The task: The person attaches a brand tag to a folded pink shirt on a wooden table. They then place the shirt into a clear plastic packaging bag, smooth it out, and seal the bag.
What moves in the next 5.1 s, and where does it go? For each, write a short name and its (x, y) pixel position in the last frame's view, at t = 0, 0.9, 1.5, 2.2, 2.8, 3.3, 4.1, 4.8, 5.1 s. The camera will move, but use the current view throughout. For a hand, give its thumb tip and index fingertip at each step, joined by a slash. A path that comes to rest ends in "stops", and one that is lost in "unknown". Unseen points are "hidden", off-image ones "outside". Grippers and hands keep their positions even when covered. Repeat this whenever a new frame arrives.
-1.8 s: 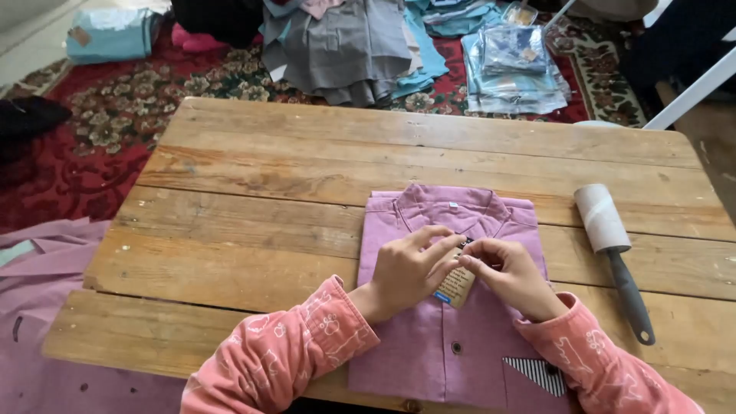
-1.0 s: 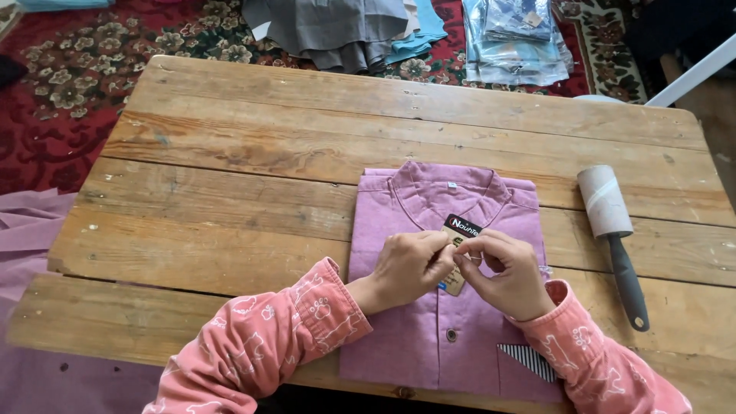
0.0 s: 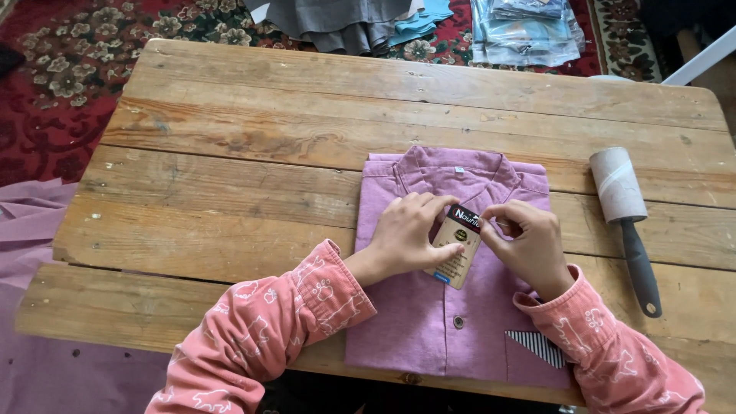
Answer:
brown cardboard brand tag: (458, 247) (458, 247) (458, 247) (457, 244) (446, 227) (445, 210) (439, 215) (482, 184) (476, 187)
thin white tag string: (483, 219) (475, 215) (475, 215) (474, 213) (459, 197) (461, 177) (461, 181) (458, 154) (450, 146)
left hand: (456, 250)/(458, 199) (459, 253)/(463, 199) (458, 252)/(461, 199) (459, 249)/(462, 195) (452, 231)/(456, 180) (455, 202)/(456, 162) (453, 175)/(456, 167) (446, 141)/(447, 138) (447, 147)/(449, 140)
right hand: (481, 222)/(483, 216) (482, 218)/(479, 217) (480, 214)/(479, 213) (480, 215)/(478, 214) (460, 197)/(463, 188) (459, 177)/(463, 169) (452, 186)/(458, 177) (480, 144)/(471, 128) (455, 149)/(452, 140)

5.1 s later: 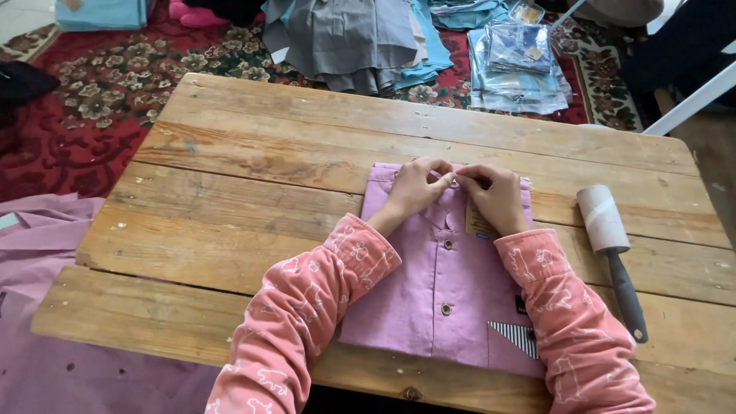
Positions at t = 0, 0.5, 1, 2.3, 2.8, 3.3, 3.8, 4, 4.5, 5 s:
right hand: (459, 179)/(457, 171) (468, 176)/(466, 173) (466, 179)/(467, 177) (467, 179)/(471, 168) (472, 175)/(476, 167) (468, 175)/(471, 170) (460, 181)/(461, 176) stops

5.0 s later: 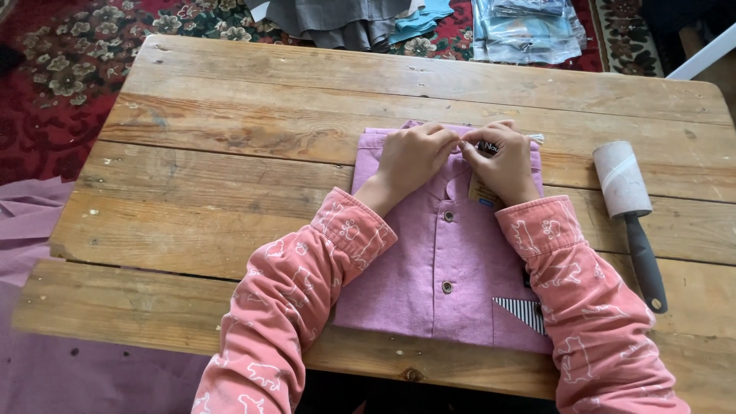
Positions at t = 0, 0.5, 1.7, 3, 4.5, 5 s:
right hand: (461, 145)/(461, 140) (461, 145)/(460, 139) (468, 143)/(468, 135) (463, 145)/(457, 120) (468, 145)/(473, 143) (460, 146)/(461, 141)

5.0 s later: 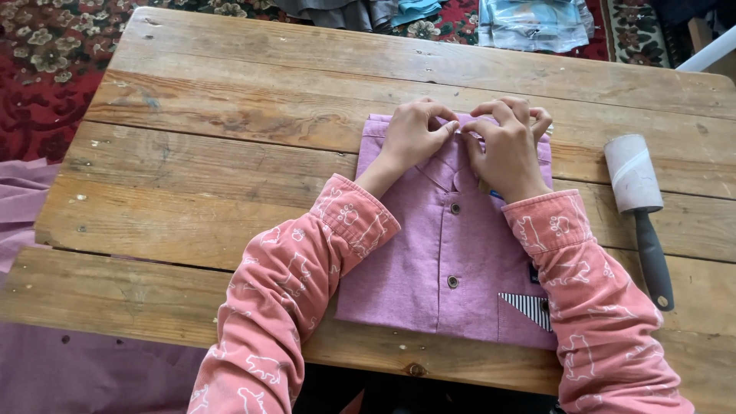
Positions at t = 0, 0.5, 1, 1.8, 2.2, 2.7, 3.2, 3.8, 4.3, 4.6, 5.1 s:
brown cardboard brand tag: (485, 184) (502, 164) (498, 167) (450, 163) (465, 169) (468, 168) (459, 171) stops
thin white tag string: (460, 129) (472, 135) (472, 134) (465, 119) (467, 133) (468, 123) (463, 100) (458, 108) (455, 131) (449, 136) (464, 125)
left hand: (455, 123)/(457, 117) (451, 129)/(452, 127) (451, 122)/(454, 118) (447, 98)/(453, 102) (456, 111)/(460, 112) (456, 112)/(458, 113) (451, 105)/(455, 108) (440, 96)/(446, 101) (446, 99)/(452, 104) (457, 108)/(465, 100) (458, 123)/(458, 117)
right hand: (467, 136)/(468, 131) (513, 122)/(510, 110) (519, 138)/(518, 138) (479, 133)/(482, 131) (485, 131)/(492, 137) (478, 110)/(478, 125) (464, 118)/(475, 96) (467, 117)/(466, 110) (461, 125)/(458, 119) (454, 130)/(455, 123) (454, 129)/(458, 117)

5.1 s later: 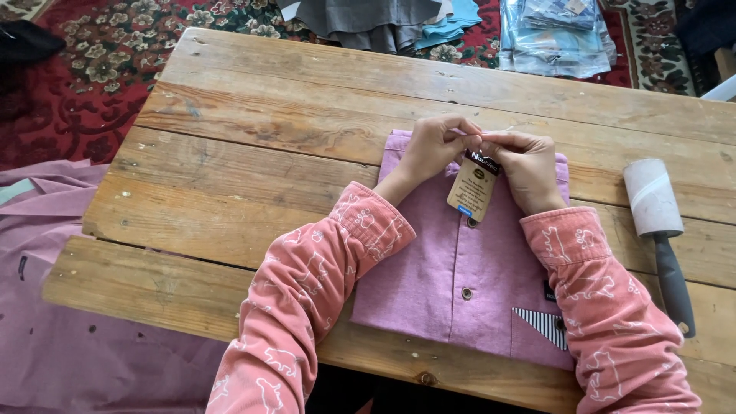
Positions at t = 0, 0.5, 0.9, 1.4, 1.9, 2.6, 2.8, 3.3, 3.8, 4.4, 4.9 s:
thin white tag string: (483, 143) (480, 150) (478, 159) (479, 146) (488, 134) (483, 138) (478, 136) (480, 139) (478, 137) (476, 146) (476, 130)
left hand: (478, 140)/(477, 135) (478, 148)/(480, 125) (474, 144)/(477, 127) (478, 146)/(480, 134) (477, 144)/(480, 134) (475, 133)/(472, 119) (477, 133)/(473, 119) (471, 137)/(482, 117) (466, 140)/(476, 135) (485, 135)/(485, 131) (483, 143)/(481, 105)
right hand: (473, 146)/(478, 135) (483, 139)/(484, 128) (477, 150)/(490, 114) (485, 147)/(481, 136) (493, 137)/(497, 124) (490, 139)/(487, 135) (481, 147)/(480, 142) (482, 143)/(480, 137) (479, 146)/(478, 140) (477, 152)/(477, 149) (481, 145)/(481, 141)

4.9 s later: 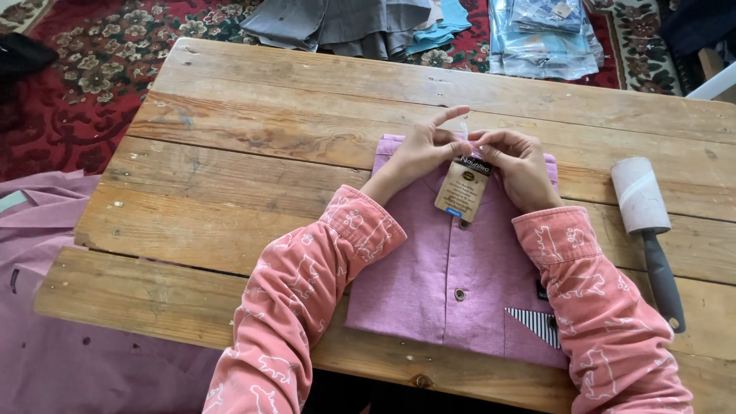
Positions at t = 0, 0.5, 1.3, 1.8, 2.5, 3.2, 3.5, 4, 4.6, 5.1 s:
thin white tag string: (466, 132) (472, 147) (469, 144) (474, 141) (483, 137) (480, 132) (479, 132) (471, 142) stops
left hand: (474, 146)/(471, 108) (476, 157)/(478, 130) (473, 139)/(472, 140) (471, 136)/(468, 136) (472, 139)/(469, 133) (473, 140)/(469, 134) (472, 146)/(469, 138) (472, 144)/(469, 138) (471, 146)/(471, 139) (466, 135)/(464, 132)
right hand: (472, 148)/(471, 143) (471, 149)/(472, 143) (465, 148)/(476, 137) (471, 143)/(485, 111) (479, 141)/(470, 130) (484, 146)/(475, 137) (508, 120)/(477, 134) (473, 138)/(470, 132) (472, 137)/(473, 129) (465, 147)/(473, 137)

